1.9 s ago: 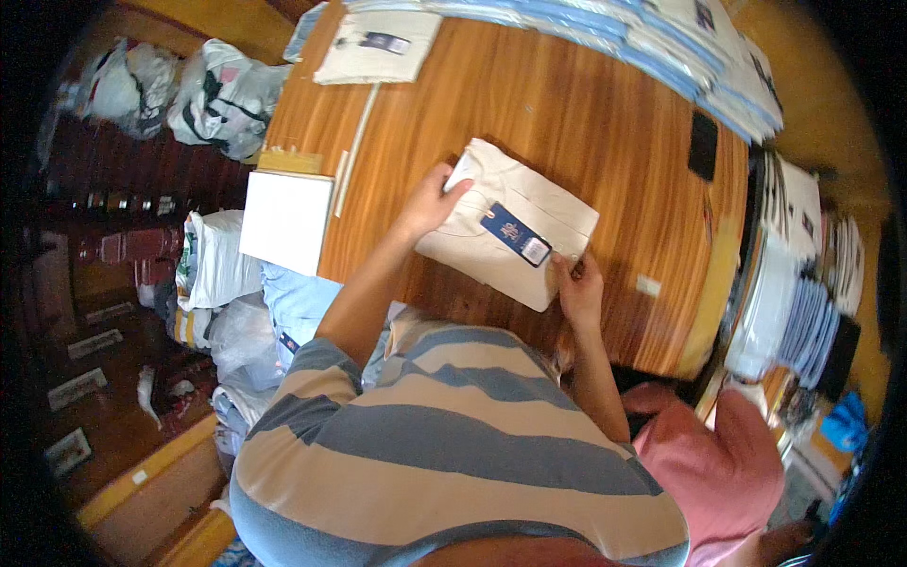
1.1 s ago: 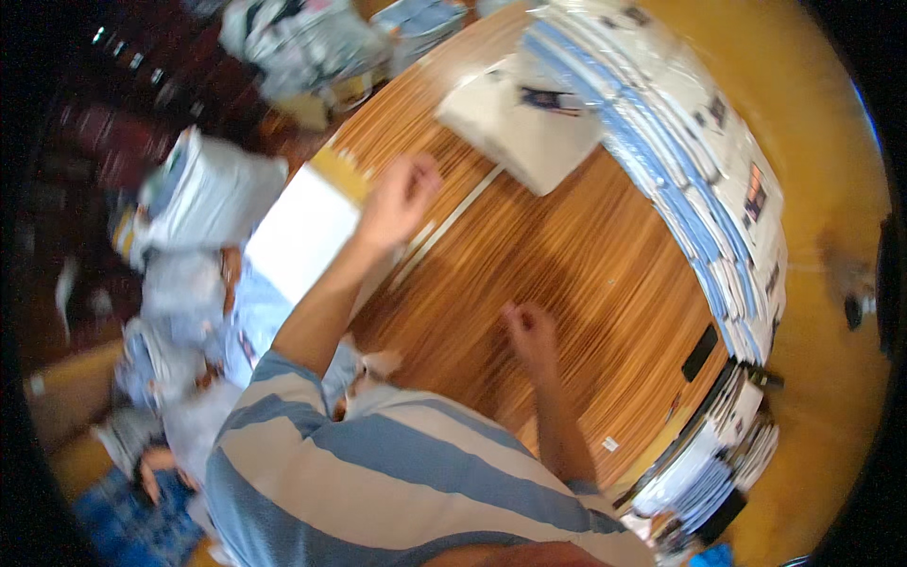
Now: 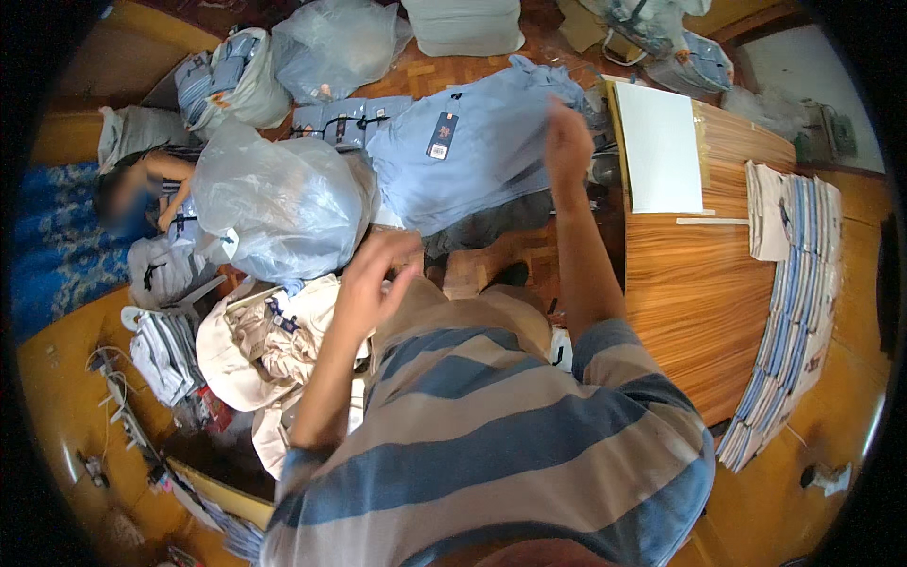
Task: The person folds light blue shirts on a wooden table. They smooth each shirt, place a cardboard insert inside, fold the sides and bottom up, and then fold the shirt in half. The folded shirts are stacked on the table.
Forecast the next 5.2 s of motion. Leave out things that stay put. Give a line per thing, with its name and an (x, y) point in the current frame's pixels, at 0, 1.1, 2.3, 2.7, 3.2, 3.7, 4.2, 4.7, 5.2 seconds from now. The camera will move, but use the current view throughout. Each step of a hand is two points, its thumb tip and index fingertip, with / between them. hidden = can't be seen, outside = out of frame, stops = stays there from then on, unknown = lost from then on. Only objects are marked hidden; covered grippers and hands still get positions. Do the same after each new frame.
light blue long-sleeved shirt: (471, 149) (363, 282) (404, 207) (558, 426) (810, 401) (668, 343) (652, 353) (660, 363) (667, 355)
left hand: (415, 268)/(413, 244) (332, 320)/(350, 294) (207, 175)/(221, 158) (488, 111)/(528, 24) (846, 248)/(866, 283) (612, 279)/(632, 268) (643, 296)/(675, 286) (684, 323)/(705, 322) (722, 295)/(738, 291)
right hand: (553, 114)/(551, 103) (373, 362)/(395, 329) (624, 311)/(623, 290) outside/(646, 566) (724, 534)/(739, 529) (585, 465)/(595, 463) (615, 446)/(626, 450) (670, 438)/(677, 441) (699, 402)/(709, 411)

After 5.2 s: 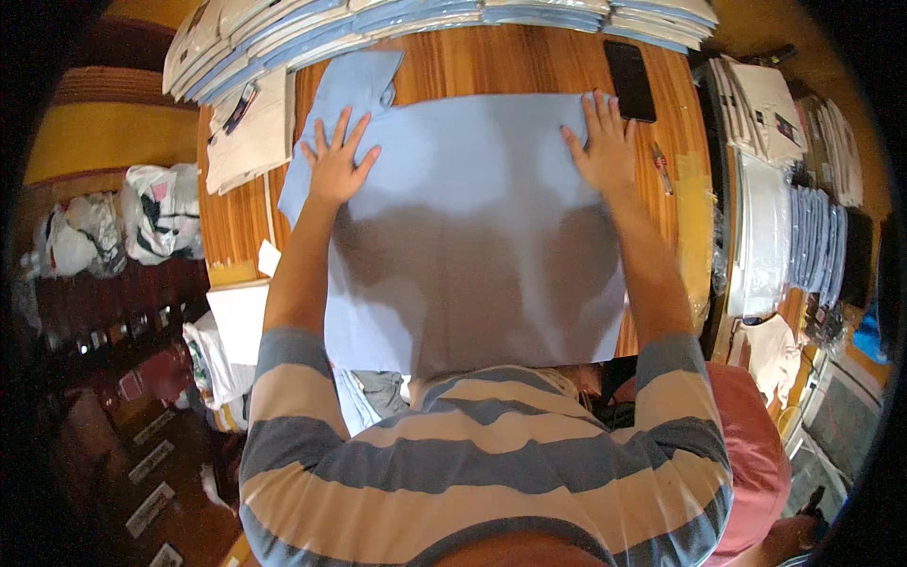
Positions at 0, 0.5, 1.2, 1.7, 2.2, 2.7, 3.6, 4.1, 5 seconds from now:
light blue long-sleeved shirt: (475, 220) (439, 239) (394, 264) (394, 264) (394, 264) (394, 264) (408, 258) (426, 260) (447, 259)
thin cardboard insert sheet: (238, 320) (238, 320) (247, 326) (239, 349) (554, 257) (598, 254) (595, 252) (613, 247) (593, 248)
left hand: (377, 148)/(368, 115) (338, 309)/(306, 281) (354, 381)/(328, 360) (301, 369)/(298, 356) (307, 259)/(302, 239) (300, 272)/(298, 245) (280, 211)/(290, 201) (346, 260)/(326, 216) (341, 281)/(322, 215)
right hand: (568, 127)/(591, 95) (584, 278)/(604, 243) (284, 345)/(260, 322) (255, 336)/(248, 324) (625, 300)/(613, 298) (651, 297)/(643, 289) (642, 304)/(635, 296) (652, 282)/(657, 273) (648, 249)/(651, 237)

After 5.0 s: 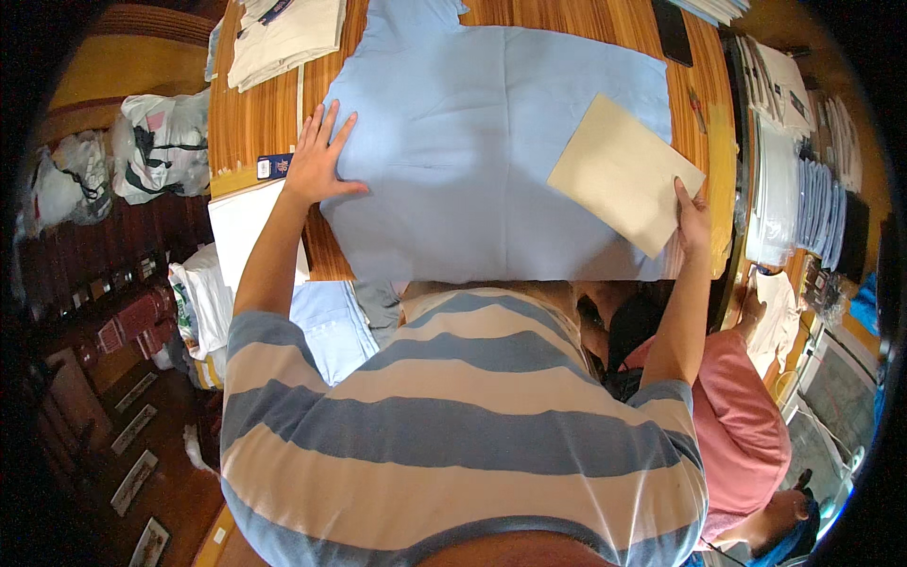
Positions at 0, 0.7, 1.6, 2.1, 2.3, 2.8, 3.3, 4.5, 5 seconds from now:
light blue long-sleeved shirt: (499, 159) (475, 187) (475, 187) (475, 187) (475, 187) (475, 187) (486, 179) (498, 129) (496, 131)
thin cardboard insert sheet: (626, 174) (571, 150) (401, 169) (384, 173) (386, 169) (343, 155) stops
left hand: (367, 188)/(356, 114) (372, 193)/(357, 155) (386, 248)/(362, 214) (385, 246)/(358, 211) (384, 243)/(354, 209) (400, 304)/(392, 288) (387, 293)/(386, 280) (451, 134)/(451, 105) (451, 137)/(448, 113)
right hand: (678, 180)/(678, 173) (649, 158)/(644, 146) (470, 124)/(479, 134) (446, 130)/(463, 105) (443, 129)/(456, 104) (593, 289)/(586, 286) (654, 276)/(647, 267) (497, 149)/(499, 130) (664, 159)/(677, 161)

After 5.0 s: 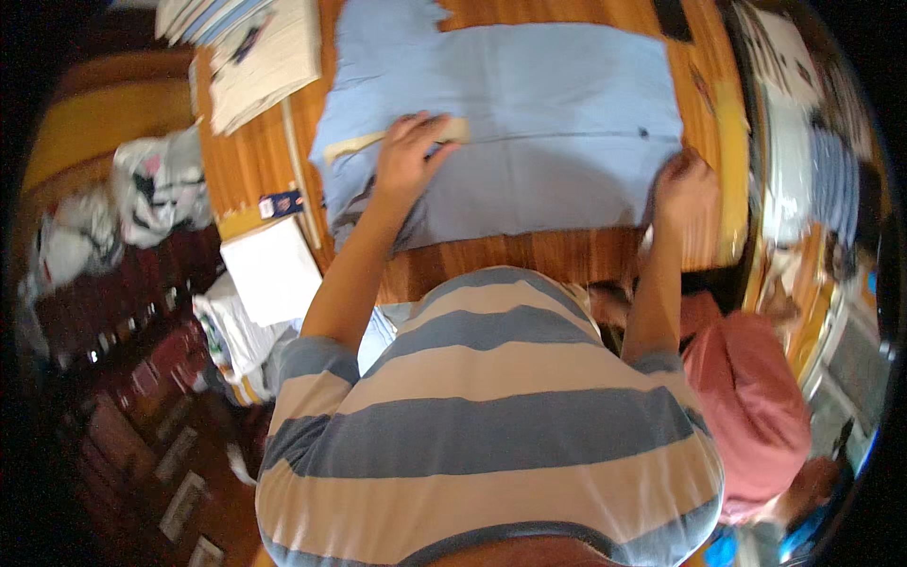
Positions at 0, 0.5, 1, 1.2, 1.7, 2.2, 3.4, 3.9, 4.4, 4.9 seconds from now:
light blue long-sleeved shirt: (503, 142) (468, 150) (473, 150) (481, 156) (493, 183) (494, 179) (495, 187) (501, 185) (495, 183) (492, 187)
left hand: (457, 150)/(451, 125) (354, 229)/(322, 195) (367, 220)/(346, 192) (360, 220)/(346, 194) (382, 227)/(361, 191) (399, 240)/(361, 185) (372, 235)/(366, 201) (383, 256)/(368, 204) (380, 248)/(374, 204) (379, 236)/(375, 204)
right hand: (679, 152)/(691, 152) (395, 241)/(378, 237) (534, 70)/(551, 37) (642, 188)/(663, 161) (608, 102)/(617, 92) outside (494, 26)/(499, 23) (635, 166)/(628, 161) (575, 174)/(568, 125) (533, 103)/(528, 73)

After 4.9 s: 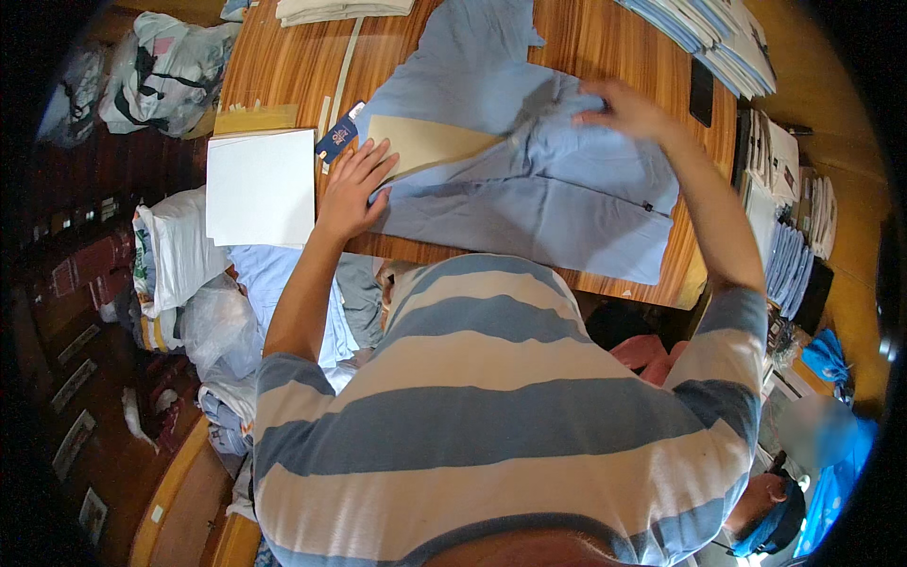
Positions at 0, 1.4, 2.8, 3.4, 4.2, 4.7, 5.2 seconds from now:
light blue long-sleeved shirt: (524, 173) (531, 177) (507, 210) (507, 198) (507, 197) (505, 214) (510, 210)
left hand: (385, 189)/(395, 155) (356, 202)/(378, 160) (367, 193)/(362, 185) (424, 201)/(391, 136) (401, 208)/(424, 165) (398, 173)/(394, 157) (414, 164)/(416, 141)
right hand: (580, 118)/(581, 94) (628, 256)/(656, 237) (650, 239)/(659, 232) (508, 34)/(496, 30) (514, 287)/(511, 234) (626, 183)/(622, 179) (599, 204)/(605, 199)

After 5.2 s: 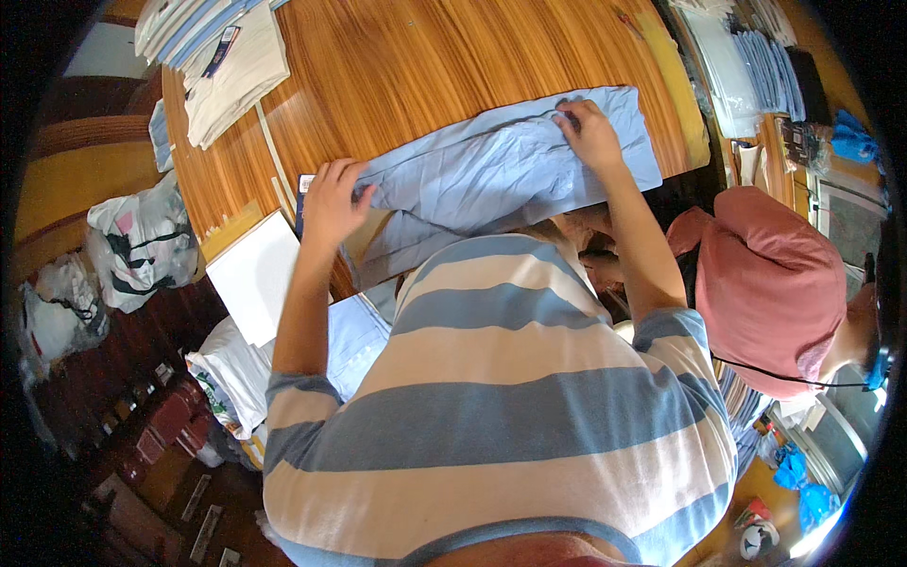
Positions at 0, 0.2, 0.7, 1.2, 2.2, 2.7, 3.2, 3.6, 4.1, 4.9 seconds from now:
light blue long-sleeved shirt: (482, 173) (487, 169) (499, 158) (508, 153) (493, 173) (489, 171) (478, 179) (472, 172) (472, 173) (486, 170)
left hand: (375, 186)/(365, 167) (439, 199)/(426, 164) (485, 165)/(465, 125) (404, 260)/(405, 247) (437, 243)/(430, 239) (422, 204)/(406, 168) (394, 208)/(394, 172) (387, 200)/(395, 169) (394, 201)/(384, 173) (380, 189)/(359, 172)
right hand: (559, 118)/(562, 110) (551, 130)/(552, 108) (611, 161)/(615, 139) (525, 278)/(503, 258) (647, 185)/(638, 175) (595, 123)/(602, 91) (575, 242)/(571, 226) (456, 286)/(454, 270) (556, 165)/(560, 179) (557, 123)/(561, 120)

